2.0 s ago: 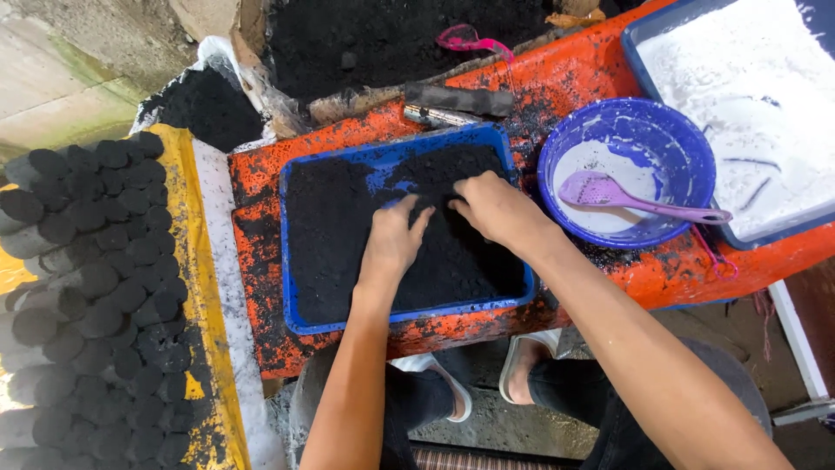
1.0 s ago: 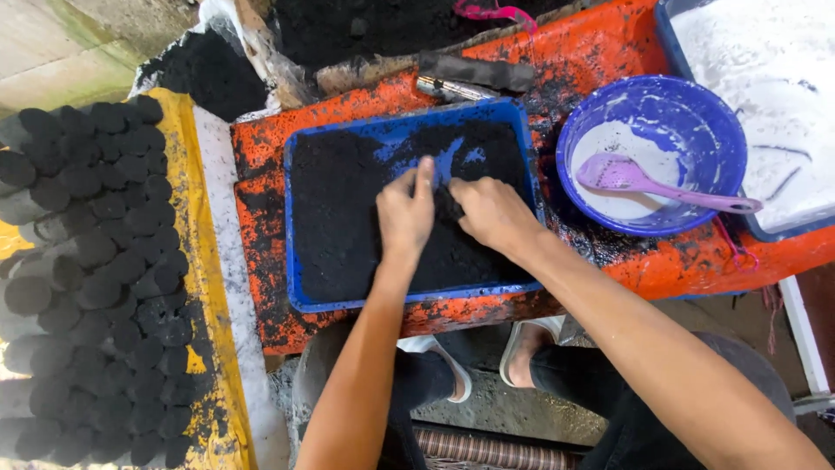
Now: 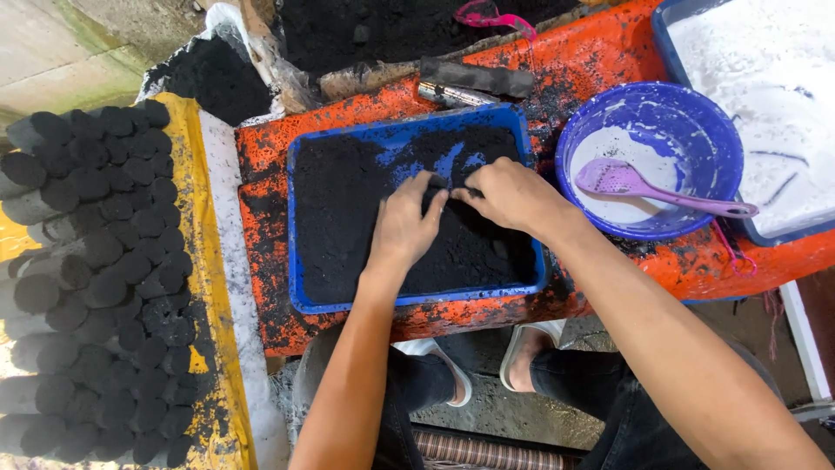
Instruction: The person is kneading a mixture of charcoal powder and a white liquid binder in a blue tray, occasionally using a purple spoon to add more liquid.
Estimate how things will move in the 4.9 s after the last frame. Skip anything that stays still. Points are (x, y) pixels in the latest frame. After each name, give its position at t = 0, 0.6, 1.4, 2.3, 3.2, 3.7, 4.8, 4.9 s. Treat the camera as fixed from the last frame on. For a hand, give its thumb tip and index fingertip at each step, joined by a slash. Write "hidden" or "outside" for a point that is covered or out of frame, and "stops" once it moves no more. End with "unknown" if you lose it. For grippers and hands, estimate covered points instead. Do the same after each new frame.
left hand: (445, 189)/(436, 180) (451, 204)/(455, 175) (444, 179)/(427, 201) (460, 192)/(431, 163) (444, 168)/(434, 135) (438, 163)/(422, 131) (453, 176)/(430, 146) (455, 179)/(429, 151)
right hand: (466, 198)/(478, 208) (467, 178)/(474, 178) (472, 183)/(469, 183) (456, 272)/(465, 193) (459, 207)/(459, 211) (455, 178)/(465, 202) (463, 161)/(473, 182) (467, 171)/(471, 162)

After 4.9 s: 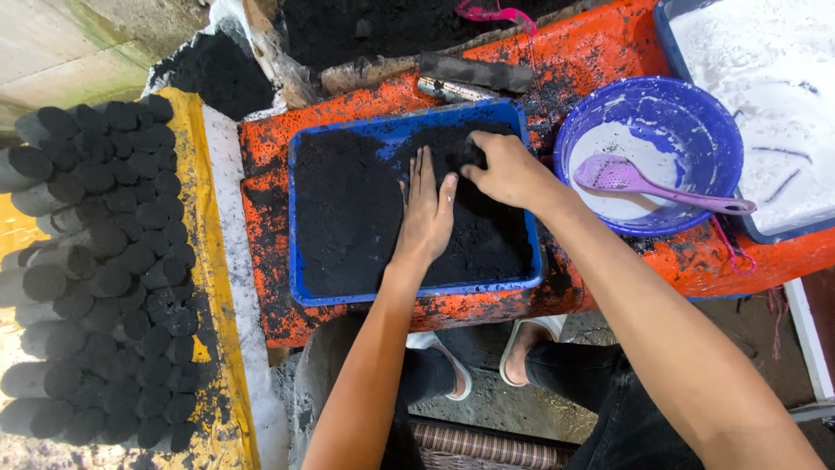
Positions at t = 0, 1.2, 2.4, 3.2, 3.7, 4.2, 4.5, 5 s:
left hand: (453, 176)/(429, 149) (454, 175)/(438, 156) (445, 183)/(440, 169) (467, 191)/(472, 156) (457, 202)/(453, 173) (458, 184)/(454, 164) (471, 181)/(448, 174) (477, 194)/(474, 167)
right hand: (466, 169)/(471, 160) (464, 154)/(462, 139) (469, 162)/(465, 139) (479, 148)/(472, 124) (479, 154)/(472, 129) stops

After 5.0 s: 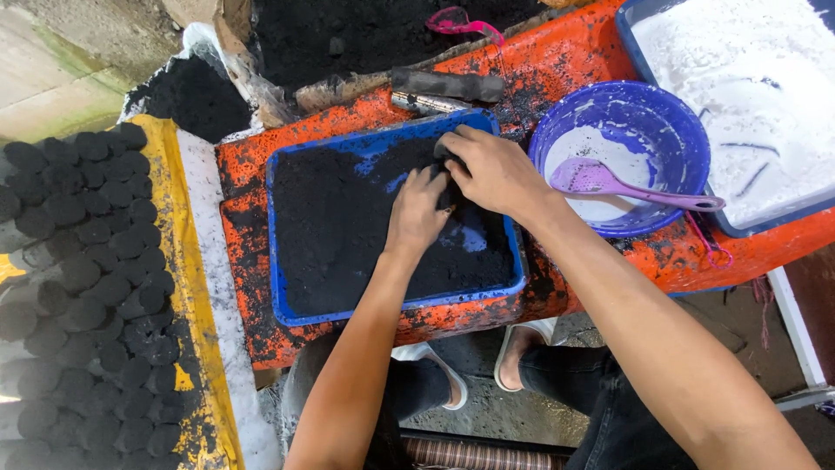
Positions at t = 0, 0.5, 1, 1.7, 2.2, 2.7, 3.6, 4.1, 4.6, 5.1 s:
left hand: (454, 203)/(449, 177) (435, 204)/(426, 190) (435, 197)/(428, 183) (464, 211)/(458, 177) (445, 214)/(439, 177) (431, 199)/(380, 176) (469, 205)/(411, 182) (457, 200)/(449, 165) (455, 238)/(437, 176) (463, 218)/(463, 177)
right hand: (449, 166)/(440, 145) (446, 171)/(439, 148) (450, 169)/(441, 149) (453, 156)/(449, 133) (451, 182)/(437, 152) (451, 197)/(438, 149) (464, 174)/(446, 141) (467, 161)/(456, 136) (463, 177)/(449, 155) (467, 175)/(450, 152)

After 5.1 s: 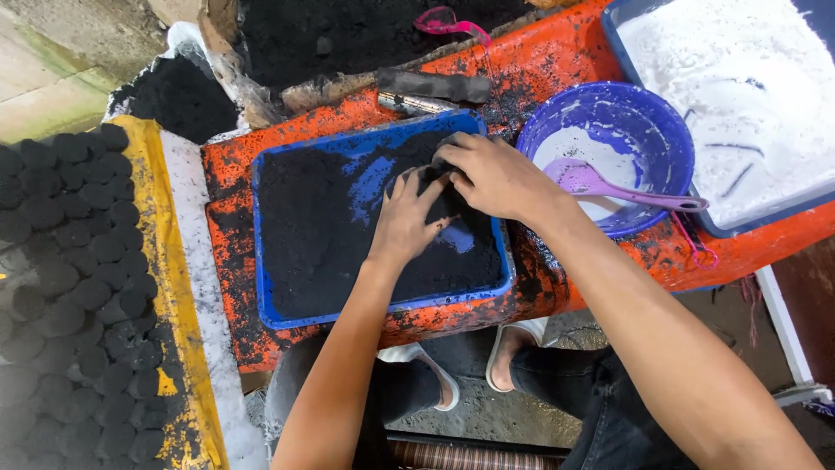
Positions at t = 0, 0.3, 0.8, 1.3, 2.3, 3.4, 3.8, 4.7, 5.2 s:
blue-purple plastic bowl: (605, 161) (605, 161) (605, 161) (605, 161) (605, 161) (605, 161) (605, 161) (612, 125) (424, 158)
left hand: (450, 220)/(450, 179) (423, 207)/(419, 190) (393, 200)/(374, 175) (397, 186)/(383, 169) (434, 221)/(423, 187) (410, 183)/(402, 186) (455, 213)/(431, 160) (443, 208)/(434, 188) (360, 168)/(360, 166)
right hand: (452, 177)/(436, 154) (442, 211)/(433, 155) (405, 229)/(398, 199) (419, 188)/(422, 187) (424, 181)/(426, 156) (433, 182)/(426, 164) (461, 168)/(455, 142) (696, 120)/(707, 134) (499, 142)/(515, 73)

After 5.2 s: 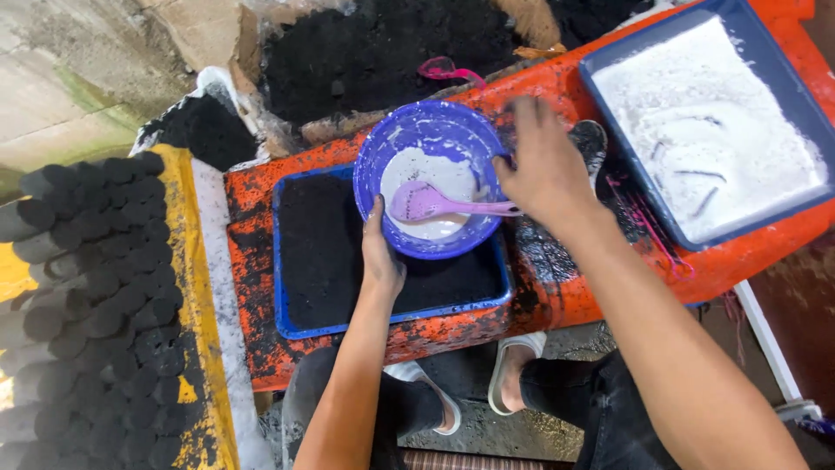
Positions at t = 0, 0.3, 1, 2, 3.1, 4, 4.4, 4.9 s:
blue-purple plastic bowl: (432, 180) (413, 170) (430, 180) (426, 181) (425, 179) (437, 197) (444, 205) (438, 205)
light purple slotted spoon: (451, 206) (444, 195) (462, 192) (475, 165) (480, 157) (469, 174) (466, 178) (452, 185)
left hand: (381, 184)/(377, 185) (362, 180)/(356, 186) (372, 193)/(367, 189) (370, 201)/(363, 190) (372, 202)/(361, 186) (378, 211)/(368, 191) stops
right hand: (499, 164)/(511, 108) (442, 218)/(430, 187) (447, 187)/(442, 187) (461, 159)/(462, 136) (470, 160)/(458, 129) (448, 166)/(441, 152) (444, 174)/(429, 167) (428, 192)/(421, 196)

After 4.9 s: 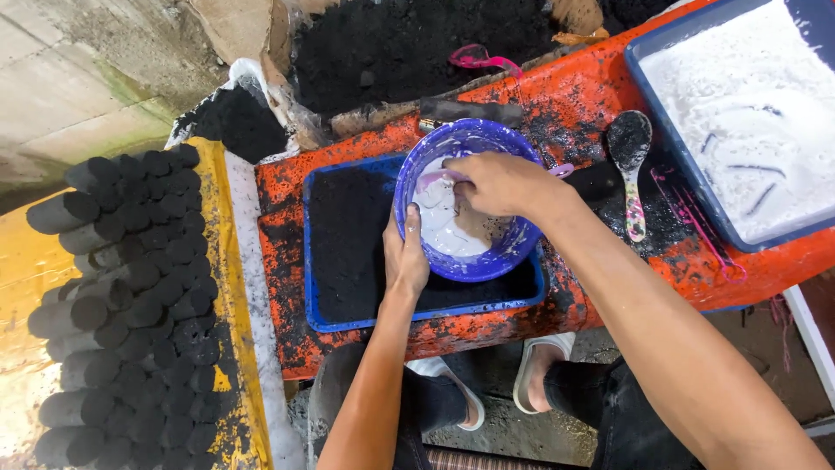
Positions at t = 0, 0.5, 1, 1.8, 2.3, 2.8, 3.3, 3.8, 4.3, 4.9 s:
blue-purple plastic bowl: (471, 200) (463, 193) (472, 198) (486, 217) (490, 218) (489, 219) (447, 187) (336, 150) (343, 149) (345, 148)
light purple slotted spoon: (488, 179) (480, 193) (485, 203) (502, 221) (509, 226) (517, 231) (508, 222) (528, 162) (544, 161) (548, 160)
left hand: (410, 209)/(405, 187) (401, 203)/(399, 186) (407, 201)/(403, 178) (423, 201)/(429, 178) (429, 204)/(432, 177) (426, 205)/(430, 178) (391, 185)/(379, 169) (294, 191)/(266, 181) (298, 187)/(265, 172) (298, 185)/(265, 170)
right hand: (463, 187)/(454, 190) (456, 208)/(445, 204) (465, 212)/(453, 214) (477, 231)/(459, 223) (486, 234)/(468, 225) (492, 236)/(478, 232) (485, 232)/(473, 229) (506, 161)/(503, 156) (524, 158)/(525, 160) (519, 158)/(521, 159)

